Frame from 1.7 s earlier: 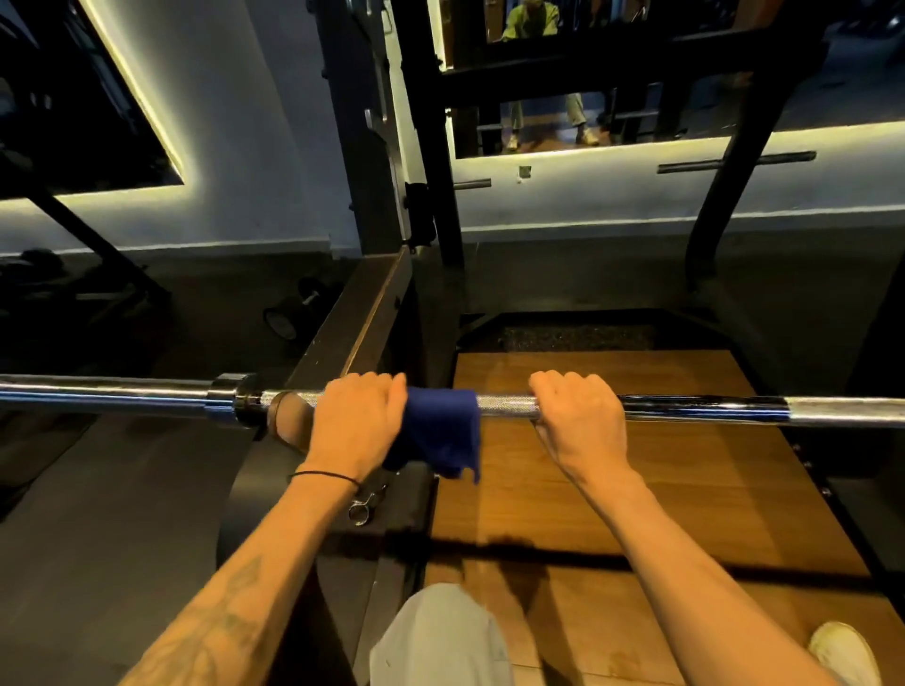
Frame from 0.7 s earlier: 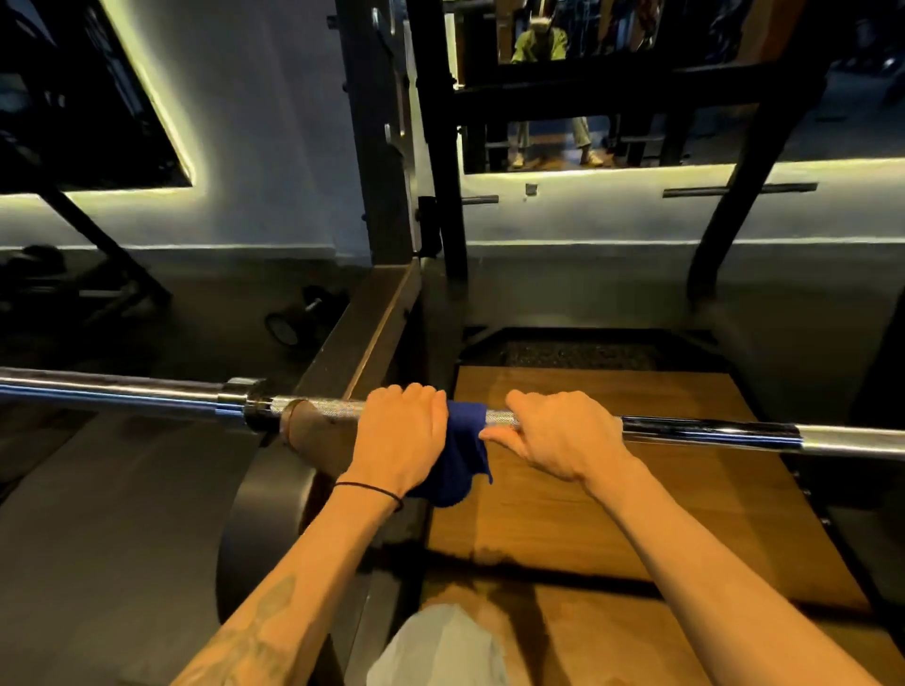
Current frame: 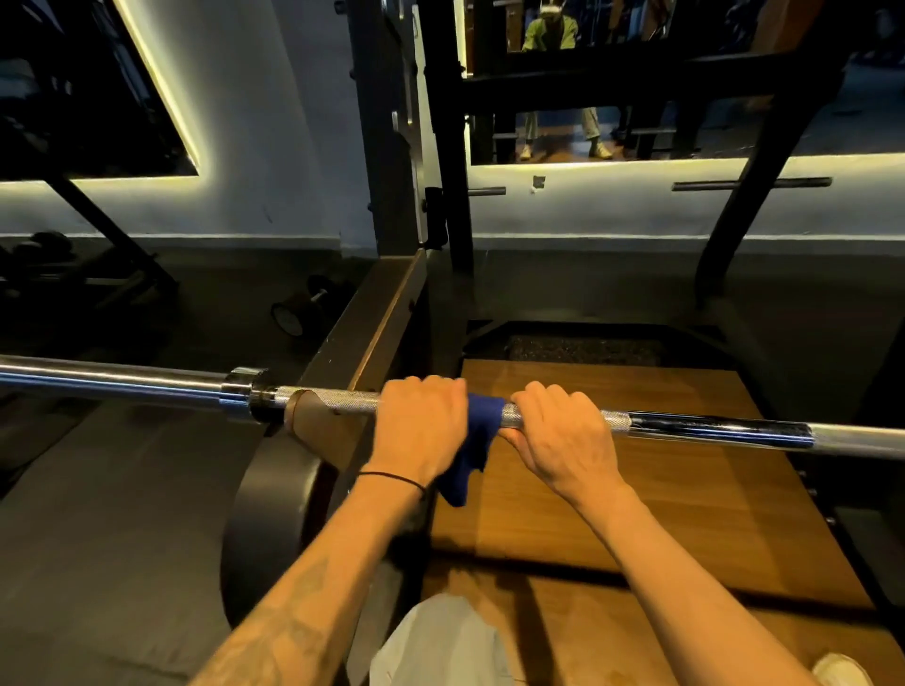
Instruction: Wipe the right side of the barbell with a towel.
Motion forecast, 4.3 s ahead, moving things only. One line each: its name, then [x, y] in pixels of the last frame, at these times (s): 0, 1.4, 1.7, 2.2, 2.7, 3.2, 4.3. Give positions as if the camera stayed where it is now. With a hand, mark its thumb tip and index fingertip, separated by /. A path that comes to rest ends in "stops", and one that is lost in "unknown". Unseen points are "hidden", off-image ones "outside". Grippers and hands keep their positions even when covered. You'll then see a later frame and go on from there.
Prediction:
blue towel: [472, 441] [467, 441] [480, 441] [477, 447] [472, 445] [447, 439] [444, 437]
left hand: [455, 399]/[449, 398] [436, 395]/[432, 410] [455, 404]/[455, 397] [481, 397]/[474, 393] [462, 388]/[438, 414] [426, 384]/[416, 402] [431, 405]/[419, 400]
right hand: [506, 423]/[525, 410] [489, 429]/[517, 406] [504, 421]/[519, 406] [506, 417]/[516, 404] [499, 433]/[516, 381] [487, 436]/[511, 392] [522, 434]/[519, 407]

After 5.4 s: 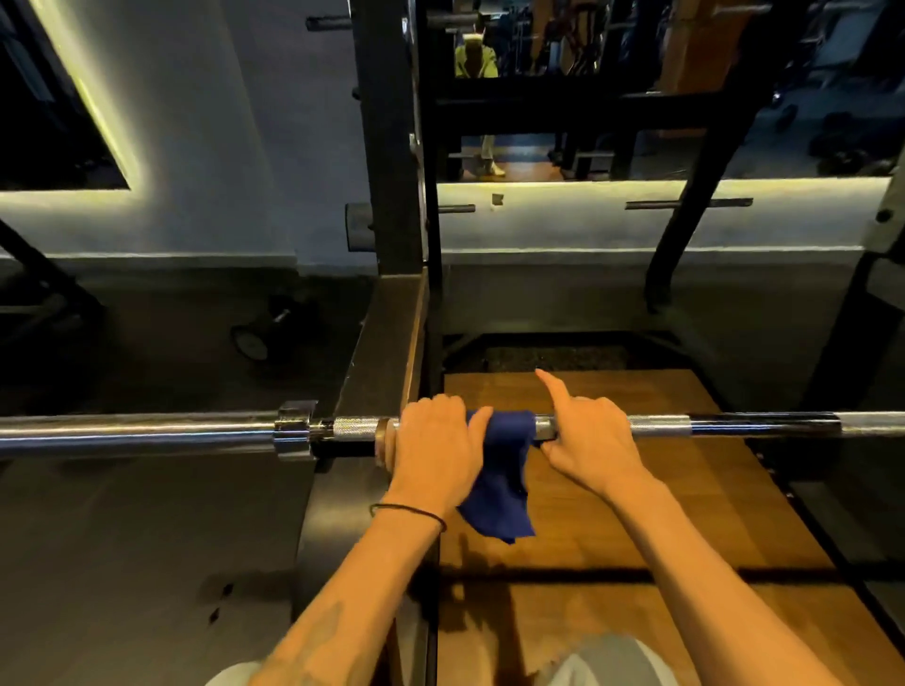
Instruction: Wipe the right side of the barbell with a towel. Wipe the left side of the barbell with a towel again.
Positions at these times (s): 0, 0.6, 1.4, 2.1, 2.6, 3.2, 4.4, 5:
blue towel: [498, 470] [493, 466] [500, 431] [305, 406] [348, 442] [340, 431] [361, 430] [351, 425]
left hand: [487, 406]/[461, 417] [488, 407]/[452, 425] [492, 425]/[489, 433] [265, 281]/[275, 274] [391, 418]/[388, 394] [377, 441]/[380, 390] [377, 439]/[380, 413] [369, 454]/[368, 419]
right hand: [536, 429]/[539, 358] [534, 426]/[533, 367] [537, 432]/[528, 403] [538, 435]/[531, 406] [541, 447]/[541, 426] [429, 441]/[445, 426] [442, 446]/[453, 429] [449, 443]/[455, 430]

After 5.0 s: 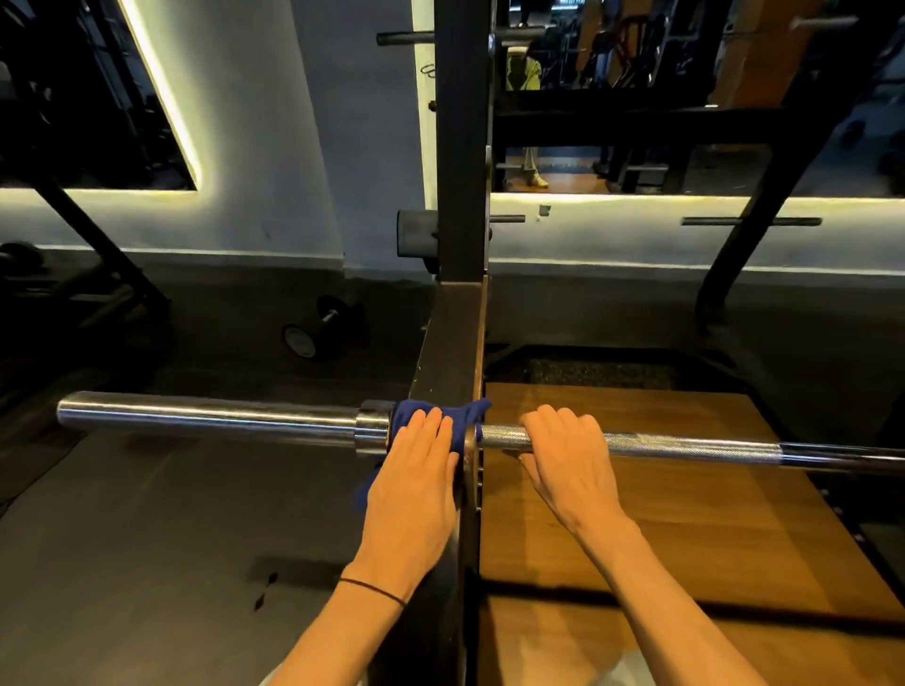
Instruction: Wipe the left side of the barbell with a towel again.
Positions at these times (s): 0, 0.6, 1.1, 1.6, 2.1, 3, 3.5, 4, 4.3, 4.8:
blue towel: [431, 429] [429, 438] [450, 427] [430, 433] [438, 437] [440, 438] [425, 455] [427, 448] [450, 433] [414, 450]
left hand: [450, 458]/[446, 423] [457, 457]/[452, 430] [451, 426]/[449, 416] [451, 460]/[452, 405] [457, 421]/[455, 393] [455, 433]/[456, 398] [472, 430]/[461, 430] [458, 445]/[455, 440] [453, 416]/[447, 409] [456, 461]/[455, 417]
right hand: [519, 453]/[528, 440] [530, 454]/[528, 433] [513, 443]/[522, 431] [511, 450]/[521, 430] [510, 448]/[521, 429] [514, 448]/[522, 427] [508, 451]/[516, 420] [499, 442]/[514, 440] [491, 439]/[507, 437] [489, 428]/[503, 433]

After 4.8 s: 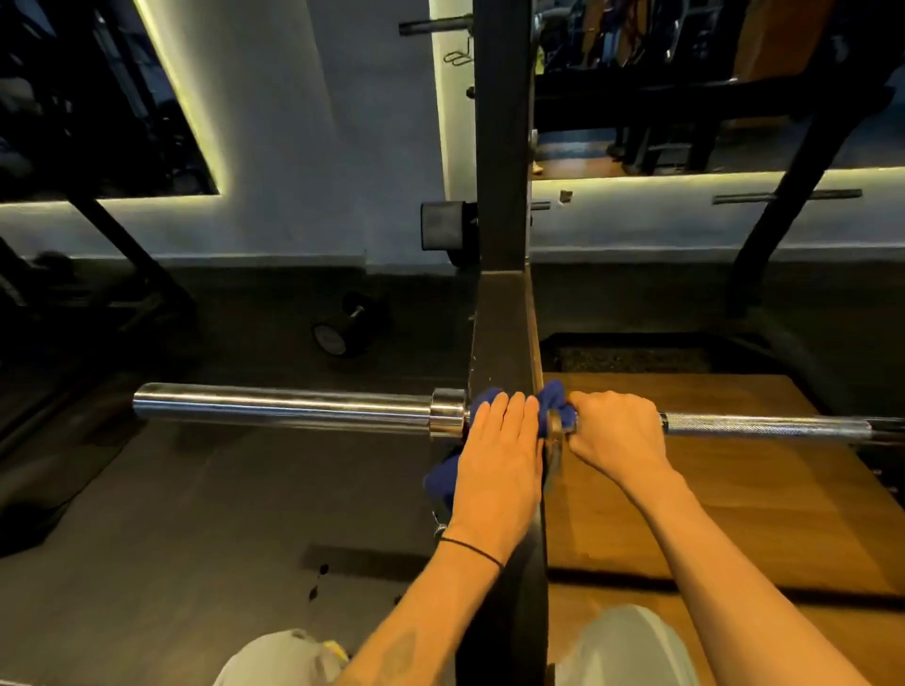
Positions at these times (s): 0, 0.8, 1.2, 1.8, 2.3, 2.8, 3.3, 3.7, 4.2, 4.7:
blue towel: [488, 436] [484, 448] [377, 342] [449, 375] [439, 426] [400, 434] [401, 434] [377, 409] stops
left hand: [533, 445]/[527, 402] [464, 421]/[471, 407] [363, 322]/[369, 294] [416, 303]/[423, 283] [472, 398]/[457, 379] [416, 397]/[401, 392] [412, 402]/[408, 394] [406, 411]/[404, 404] [401, 412]/[399, 392] [404, 414]/[403, 402]
right hand: [560, 412]/[575, 417] [567, 418]/[579, 422] [563, 415]/[575, 420] [562, 415]/[574, 420] [568, 422]/[579, 426] [570, 424]/[581, 428] [568, 424]/[581, 427] [555, 420]/[547, 378] [452, 426]/[463, 387] [465, 414]/[476, 403]

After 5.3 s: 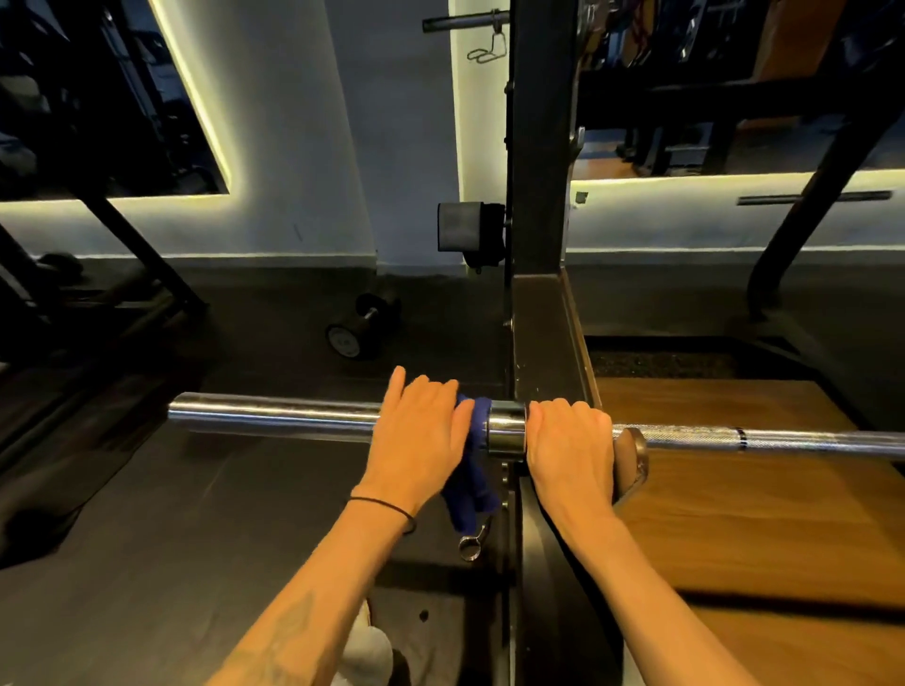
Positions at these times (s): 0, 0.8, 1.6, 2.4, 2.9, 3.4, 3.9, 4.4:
blue towel: [464, 455] [398, 430] [426, 440] [432, 439] [384, 435] [330, 438] [437, 440] [447, 439]
left hand: [464, 403]/[457, 394] [423, 406]/[412, 415] [469, 420]/[456, 413] [458, 407]/[435, 408] [426, 401]/[412, 406] [345, 390]/[333, 417] [496, 461]/[469, 421] [477, 426]/[461, 415]
right hand: [520, 431]/[532, 422] [523, 438]/[538, 431] [534, 443]/[542, 442] [538, 439]/[544, 442] [537, 441]/[545, 441] [537, 427]/[543, 438] [531, 439]/[541, 435] [502, 412]/[505, 400]

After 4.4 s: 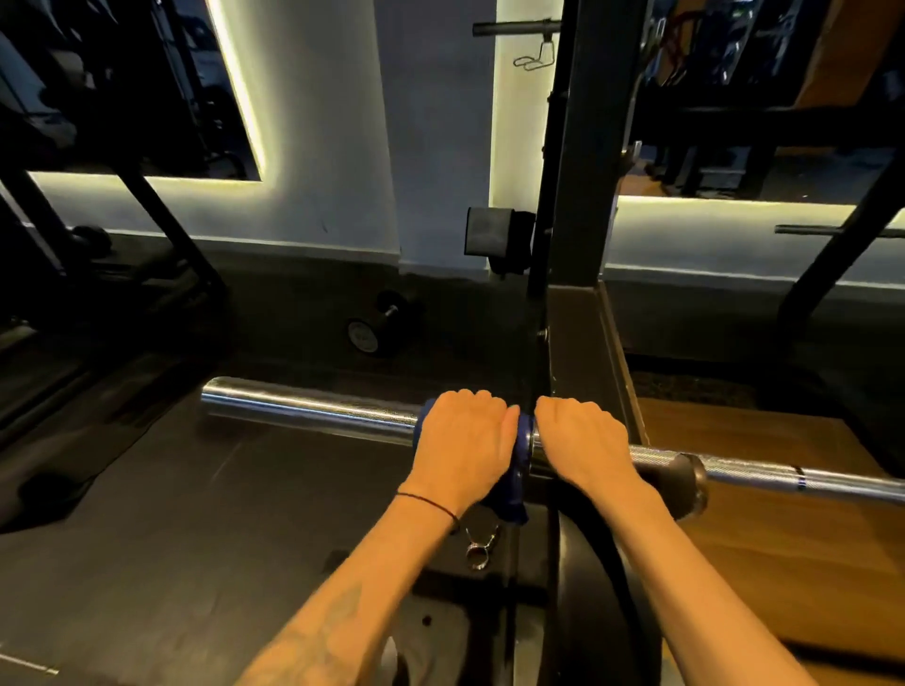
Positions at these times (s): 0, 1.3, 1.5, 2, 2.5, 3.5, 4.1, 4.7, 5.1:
blue towel: [484, 450] [439, 446] [406, 442] [419, 449] [459, 450] [431, 446] [431, 452] [428, 455] [469, 448]
left hand: [516, 440]/[499, 427] [448, 445]/[437, 426] [437, 413]/[427, 422] [423, 395]/[416, 400] [505, 438]/[497, 434] [455, 423]/[444, 425] [450, 406]/[441, 406] [428, 404]/[421, 410] [527, 426]/[510, 429]
right hand: [541, 427]/[544, 415] [538, 418]/[540, 435] [541, 414]/[541, 433] [546, 412]/[539, 425] [535, 434]/[546, 424] [540, 438]/[540, 393] [545, 402]/[551, 428] [542, 420]/[547, 432] [543, 412]/[551, 419]

